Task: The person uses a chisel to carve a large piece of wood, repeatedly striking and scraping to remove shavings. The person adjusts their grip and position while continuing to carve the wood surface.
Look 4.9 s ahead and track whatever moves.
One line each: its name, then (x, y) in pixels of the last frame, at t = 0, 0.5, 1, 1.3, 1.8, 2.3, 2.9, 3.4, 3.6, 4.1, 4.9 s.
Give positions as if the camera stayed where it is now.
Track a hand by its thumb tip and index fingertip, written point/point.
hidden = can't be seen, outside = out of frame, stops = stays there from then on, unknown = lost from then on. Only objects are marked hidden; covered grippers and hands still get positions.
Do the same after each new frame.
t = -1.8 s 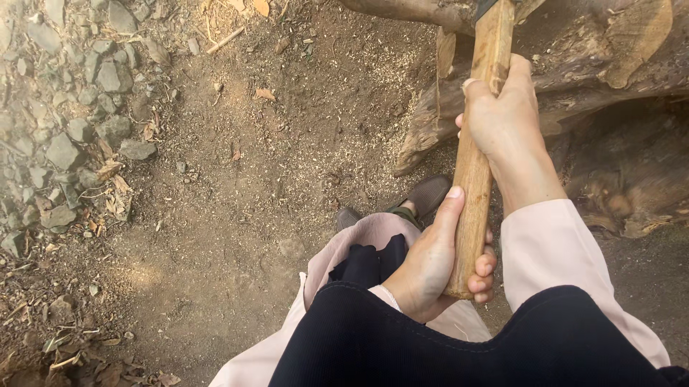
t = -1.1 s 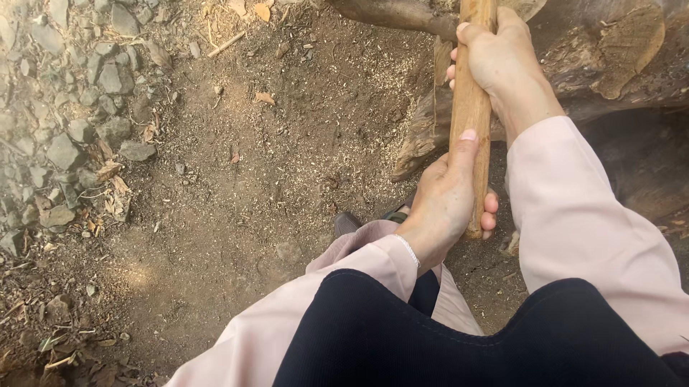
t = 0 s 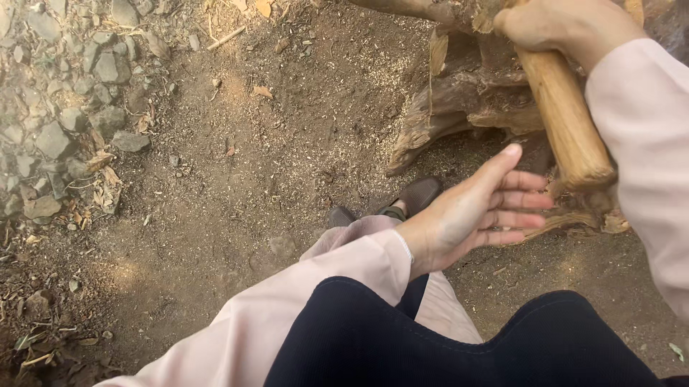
wooden-handled chisel: (533, 38) (593, 50) (528, 43) (460, 38) (450, 21) (429, 13) (415, 5) outside outside outside outside
left hand: (506, 153)/(536, 186) (492, 190)/(517, 226) (549, 143)/(566, 182) (455, 74)/(473, 105) (439, 69)/(447, 103) (393, 46)/(404, 87) (367, 21)/(377, 62) (418, 13)/(424, 59) outside/(447, 9) outside/(386, 35) outside/(363, 40)
right hand: (499, 45)/outside (542, 53)/(549, 35) outside outside outside outside outside outside outside outside outside

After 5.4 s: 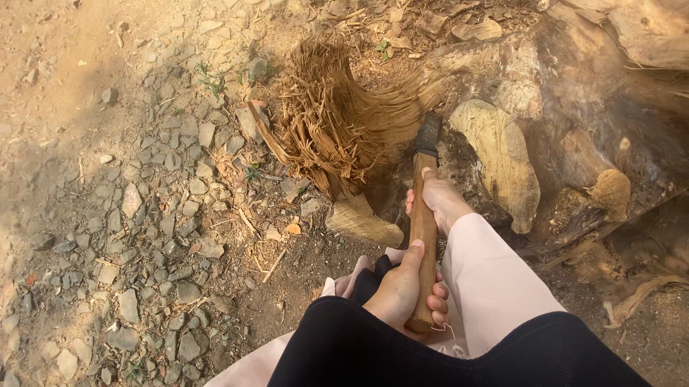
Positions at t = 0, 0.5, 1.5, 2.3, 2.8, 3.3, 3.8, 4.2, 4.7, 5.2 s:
wooden-handled chisel: (424, 204) (428, 199) (444, 145) (429, 200) (433, 163) (438, 158) (435, 190) (421, 199) (429, 189) (445, 162)
left hand: (418, 245)/(438, 281) (418, 235)/(439, 272) (425, 168)/(448, 195) (413, 226)/(436, 260) (417, 182)/(432, 209) (426, 170)/(442, 192) (414, 217)/(435, 248) (396, 221)/(419, 252) (409, 209)/(428, 238) (419, 184)/(442, 210)
right hand: (428, 168)/(415, 188) (430, 161)/(417, 176) (446, 116)/(438, 126) (444, 160)/(430, 171) (447, 134)/(432, 144) (457, 126)/(439, 137) (451, 149)/(436, 160) (435, 159)/(422, 170) (443, 151)/(426, 162) (462, 130)/(443, 144)

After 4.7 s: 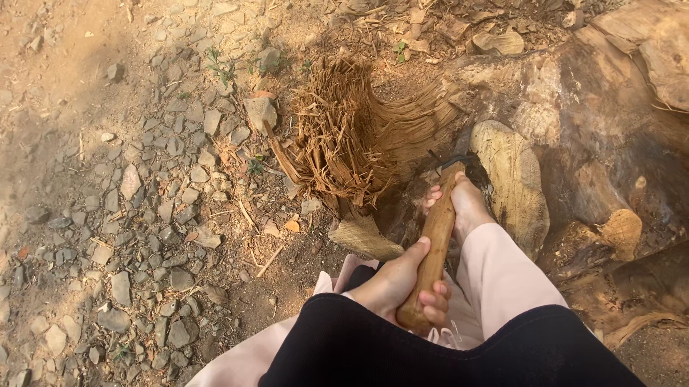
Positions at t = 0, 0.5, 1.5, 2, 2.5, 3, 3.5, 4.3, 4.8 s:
wooden-handled chisel: (444, 210) (465, 187) (463, 179) (454, 185) (485, 150) (465, 185) (466, 183) (476, 172) (466, 178)
left hand: (425, 232)/(442, 265) (440, 212)/(463, 244) (457, 202)/(472, 230) (441, 206)/(461, 233) (473, 170)/(489, 192) (457, 213)/(469, 239) (461, 196)/(481, 221) (465, 193)/(496, 212) (458, 191)/(487, 212)
right hand: (460, 168)/(441, 178) (482, 152)/(462, 164) (470, 156)/(455, 165) (469, 159)/(450, 167) (498, 122)/(479, 131) (473, 158)/(455, 166) (476, 156)/(457, 163) (483, 141)/(462, 159) (473, 148)/(459, 159)

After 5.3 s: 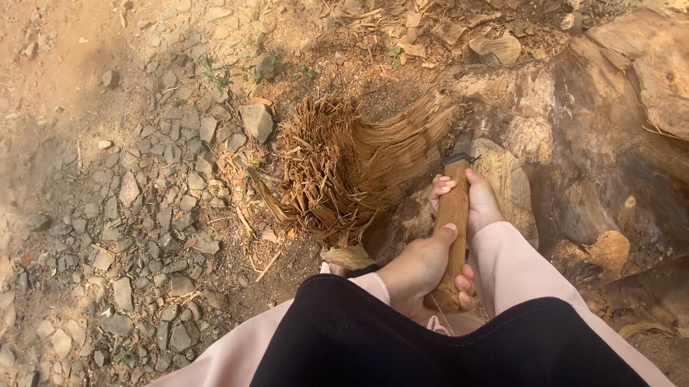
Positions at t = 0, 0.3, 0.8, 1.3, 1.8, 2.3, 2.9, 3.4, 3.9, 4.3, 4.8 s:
wooden-handled chisel: (454, 204) (479, 183) (432, 224) (443, 219) (425, 210) (432, 220) (424, 238) (435, 219) (447, 211) (447, 221) (449, 161)
left hand: (451, 224)/(466, 254) (466, 232)/(473, 256) (423, 253)/(444, 283) (427, 236)/(450, 264) (395, 230)/(413, 256) (412, 240)/(433, 270) (407, 273)/(418, 301) (420, 271)/(418, 288) (442, 251)/(443, 270) (451, 267)/(448, 283) (445, 202)/(450, 220)
right hand: (468, 165)/(445, 172) (496, 150)/(466, 158) (452, 179)/(434, 192) (457, 175)/(443, 185) (447, 164)/(433, 177) (452, 176)/(439, 186) (445, 197)/(424, 206) (457, 188)/(426, 193) (455, 180)/(443, 184) (452, 189)/(440, 197) (447, 141)/(443, 149)

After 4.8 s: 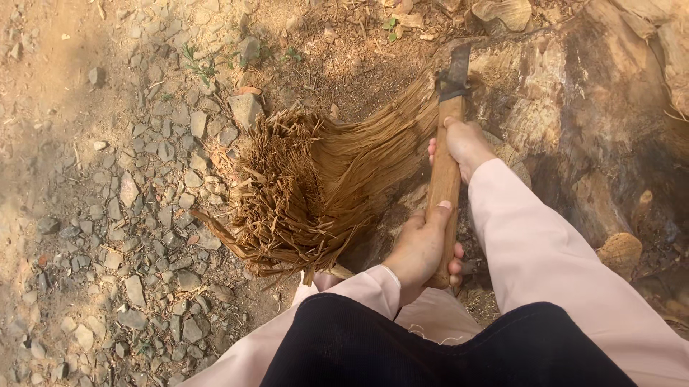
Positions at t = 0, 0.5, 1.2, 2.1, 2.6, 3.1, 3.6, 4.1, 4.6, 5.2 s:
wooden-handled chisel: (448, 151) (453, 168) (417, 148) (465, 143) (465, 132) (455, 160) (458, 151) (490, 181) (490, 182) (490, 158)
left hand: (441, 201)/(447, 218) (444, 202)/(451, 223) (441, 194)/(440, 206) (481, 182)/(485, 207) (475, 156)/(482, 179) (459, 201)/(466, 224) (470, 186)/(481, 205) (503, 238)/(508, 261) (487, 227)/(503, 261) (495, 181)/(512, 210)
right hand: (448, 125)/(444, 134) (449, 147)/(447, 154) (408, 135)/(411, 133) (464, 131)/(464, 127) (467, 126)/(448, 146) (458, 159)/(443, 174) (461, 147)/(445, 161) (483, 166)/(472, 178) (489, 171)/(477, 184) (489, 139)/(476, 152)

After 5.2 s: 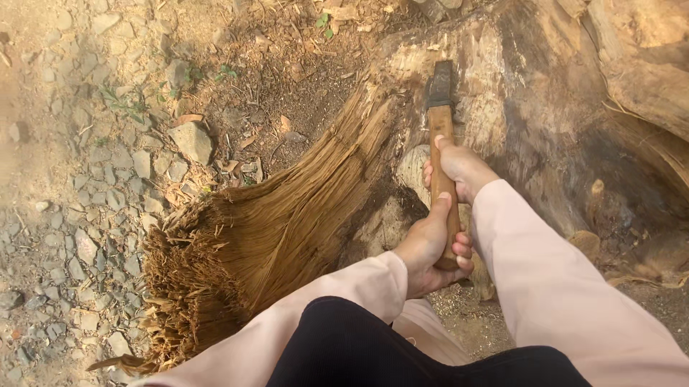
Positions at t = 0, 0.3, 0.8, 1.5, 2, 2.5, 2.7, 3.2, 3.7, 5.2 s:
wooden-handled chisel: (441, 153) (446, 144) (438, 113) (470, 93) (470, 80) (462, 137) (451, 75) (428, 213) (357, 209) (388, 204)
left hand: (446, 182)/(467, 211) (448, 179)/(464, 206) (450, 177)/(482, 210) (411, 228)/(404, 234) (398, 238)/(384, 234) (486, 248)/(467, 251) (435, 200)/(428, 215) (421, 274)/(438, 298) (315, 256)/(355, 263) (373, 240)/(392, 252)
right hand: (440, 129)/(430, 144) (443, 130)/(434, 138) (443, 104)/(431, 122) (471, 89)/(462, 99) (468, 78)/(463, 87) (465, 134)/(456, 146) (447, 66)/(439, 77) (432, 165)/(418, 176) (394, 140)/(377, 154) (412, 140)/(390, 152)

